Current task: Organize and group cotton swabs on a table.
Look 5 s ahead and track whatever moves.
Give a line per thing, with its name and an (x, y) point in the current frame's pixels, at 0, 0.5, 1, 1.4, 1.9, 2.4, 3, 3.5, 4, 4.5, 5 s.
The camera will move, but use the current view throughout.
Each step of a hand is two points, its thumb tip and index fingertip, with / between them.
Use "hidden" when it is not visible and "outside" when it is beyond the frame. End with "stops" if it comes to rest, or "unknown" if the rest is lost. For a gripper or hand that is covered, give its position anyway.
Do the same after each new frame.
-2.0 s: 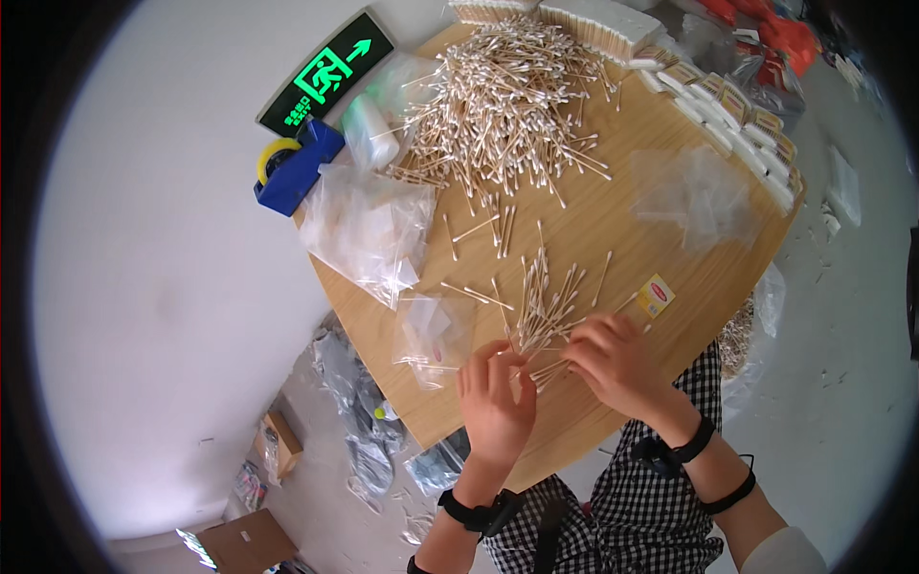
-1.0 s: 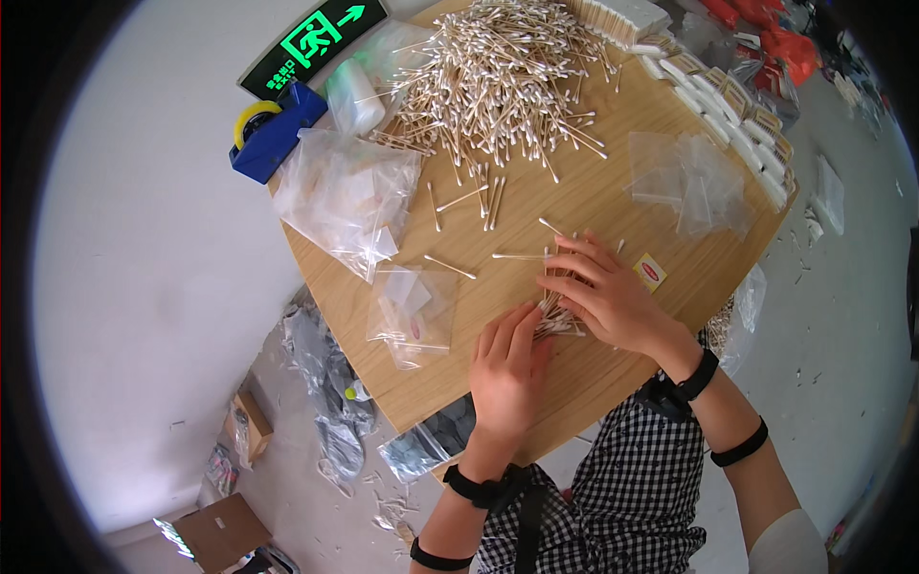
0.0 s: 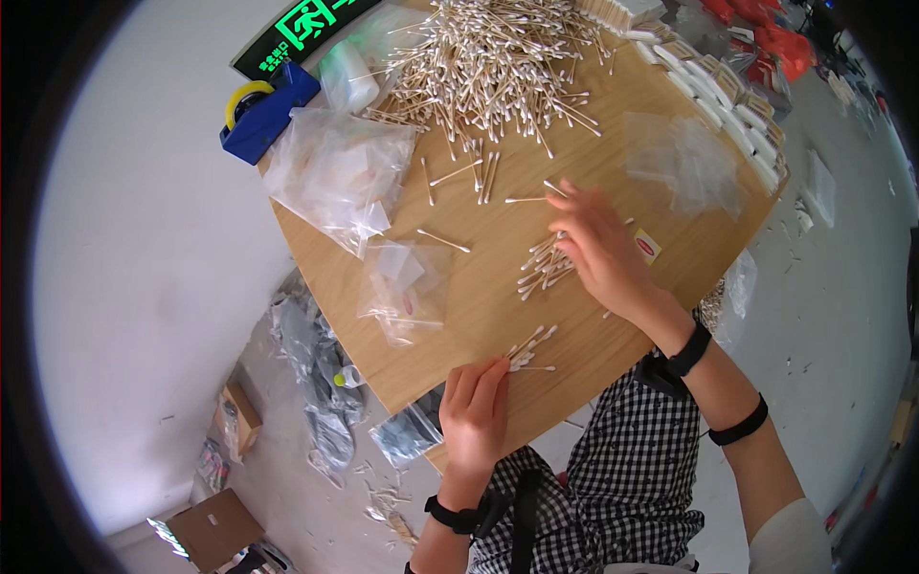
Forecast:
left hand: (502, 377)/(503, 364) (515, 369)/(509, 343) (554, 374)/(503, 330) (593, 374)/(522, 334) unknown
right hand: (561, 242)/(561, 231) (625, 349)/(618, 347) (582, 317)/(578, 297) (584, 332)/(575, 315) (579, 329)/(580, 325) (558, 321)/(563, 318) (749, 328)/(751, 326) (590, 329)/(582, 312) (567, 337)/(560, 324) (629, 304)/(621, 299) (555, 325)/(547, 322)

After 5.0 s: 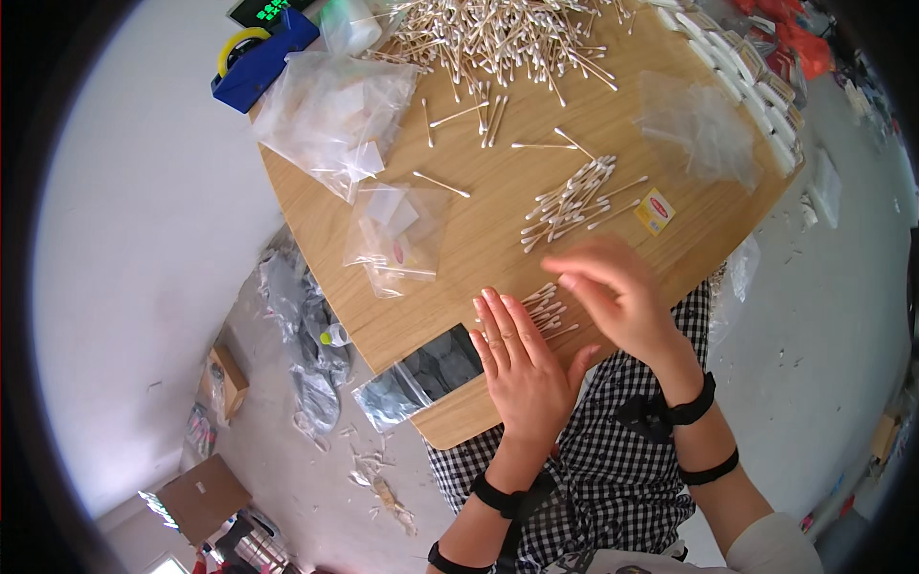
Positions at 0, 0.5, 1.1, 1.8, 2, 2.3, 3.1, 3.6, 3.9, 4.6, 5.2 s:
left hand: (596, 343)/(503, 296) (600, 345)/(511, 289) (466, 349)/(430, 294) (446, 357)/(433, 287) (531, 360)/(436, 303) (596, 356)/(510, 292) unknown
right hand: (566, 281)/(558, 276) (584, 259)/(578, 248) (577, 288)/(550, 241) (602, 290)/(550, 245) (656, 285)/(604, 227) (606, 298)/(588, 298) (591, 307)/(581, 319) (593, 303)/(578, 308) (591, 305)/(578, 310) (585, 287)/(573, 294) (584, 286)/(568, 287)

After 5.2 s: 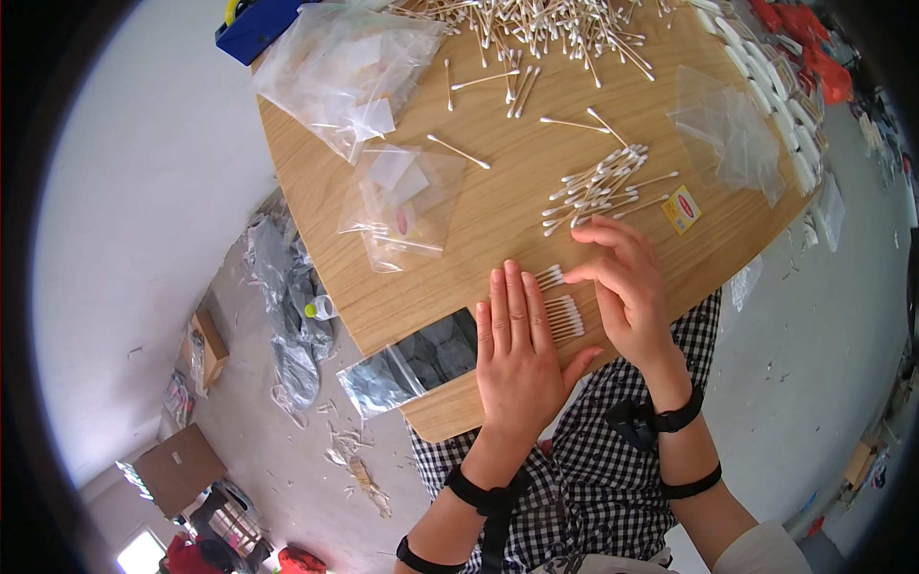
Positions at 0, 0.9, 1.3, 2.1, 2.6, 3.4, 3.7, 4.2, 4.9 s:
bunch of cotton swabs: (538, 309) (538, 315) (540, 314) (543, 316) (542, 327) (520, 333) (437, 354) (409, 369) (405, 370)
small clear zip bag: (375, 386) (375, 386) (375, 386) (375, 386) (375, 386) (389, 377) (402, 372) stops
right hand: (596, 280)/(580, 280) (600, 264)/(580, 260) (587, 263)/(578, 256) (592, 306)/(592, 302) (664, 289)/(676, 235) (517, 291)/(485, 239) (446, 304)/(411, 257) (424, 320)/(390, 276) (404, 328)/(379, 276)

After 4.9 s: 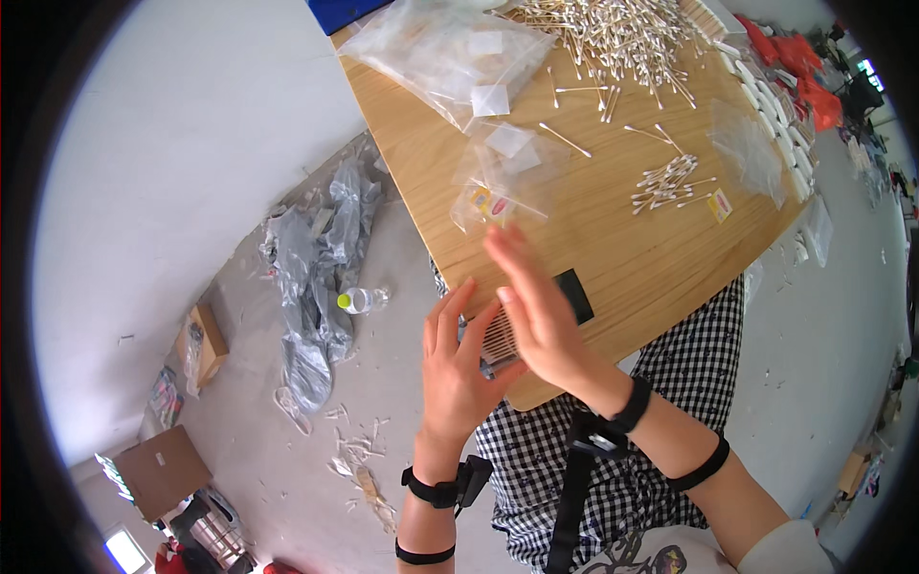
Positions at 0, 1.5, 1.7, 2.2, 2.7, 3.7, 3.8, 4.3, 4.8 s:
bunch of cotton swabs: (666, 182) (666, 182) (666, 182) (666, 182) (666, 182) (666, 182) (666, 182) (655, 189) (651, 219)
yellow paper label: (719, 205) (539, 333) (520, 315) (499, 336) (500, 335) (492, 345) (492, 345) (487, 346) (481, 348)
small clear zip bag: (481, 344) (460, 346) (460, 347) (458, 345) (460, 346) (450, 354) (459, 357) stops
left hand: (521, 360)/(496, 304) (482, 344)/(446, 328) (486, 344)/(450, 328) (490, 342)/(454, 328) (491, 342)/(455, 328) (430, 326)/(430, 331) (429, 327)/(425, 328) (550, 303)/(534, 258) (619, 252)/(626, 215)
right hand: (499, 294)/(490, 238) (555, 325)/(568, 319) (531, 313)/(545, 308) (513, 339)/(529, 340) (541, 312)/(511, 267) unknown

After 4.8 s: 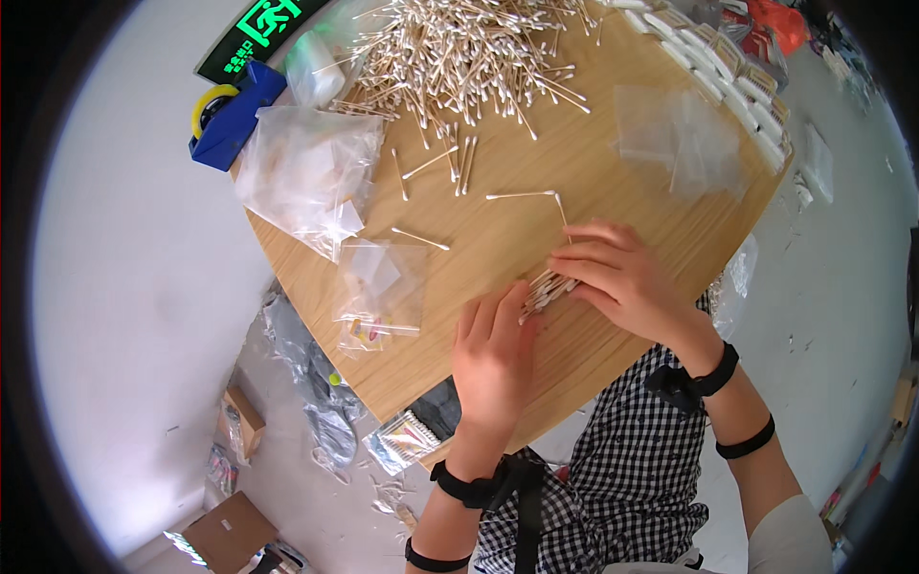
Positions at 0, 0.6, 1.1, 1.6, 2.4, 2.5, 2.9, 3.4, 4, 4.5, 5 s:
bunch of cotton swabs: (551, 287) (548, 296) (535, 313) (532, 321) (537, 331) (543, 339) (533, 321) (547, 331) (536, 330) stops
left hand: (531, 322)/(524, 286) (511, 336)/(513, 323) (510, 349)/(512, 337) (575, 343)/(505, 294) (570, 358)/(494, 308) (568, 376)/(496, 323) (578, 348)/(487, 299) (592, 353)/(510, 308) (472, 398)/(431, 355) (475, 394)/(440, 341) (525, 392)/(523, 381)
right hand: (573, 290)/(559, 268) (610, 268)/(602, 261) (538, 272)/(531, 267) (588, 264)/(584, 244) (579, 268)/(569, 260) (579, 268)/(568, 261) (582, 268)/(575, 260) (569, 283)/(567, 252) (551, 349)/(567, 256) (625, 312)/(573, 246) (581, 349)/(584, 343)

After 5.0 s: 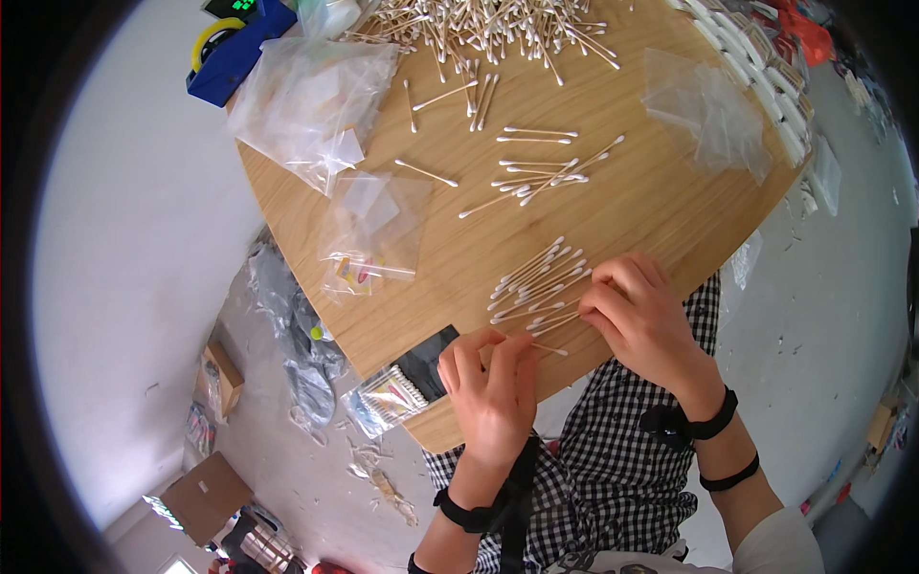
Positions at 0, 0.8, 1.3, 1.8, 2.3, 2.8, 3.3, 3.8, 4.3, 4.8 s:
bunch of cotton swabs: (540, 287) (544, 287) (540, 285) (539, 286) (540, 288) (539, 289) (535, 288) (542, 279) (538, 302) (541, 308)
left hand: (524, 355)/(524, 341) (453, 335)/(427, 301) (482, 334)/(442, 284) (513, 347)/(512, 334) (520, 362)/(515, 359) (543, 341)/(539, 338) (468, 340)/(427, 302) (485, 316)/(444, 256) (480, 341)/(445, 269) (604, 349)/(514, 282)
right hand: (589, 312)/(594, 305) (583, 303)/(586, 281) (586, 276)/(580, 222) (585, 361)/(587, 352) (586, 352)/(589, 345) (577, 349)/(580, 342) (560, 299)/(564, 274) (599, 239)/(558, 195) (615, 283)/(557, 233) (633, 270)/(607, 226)

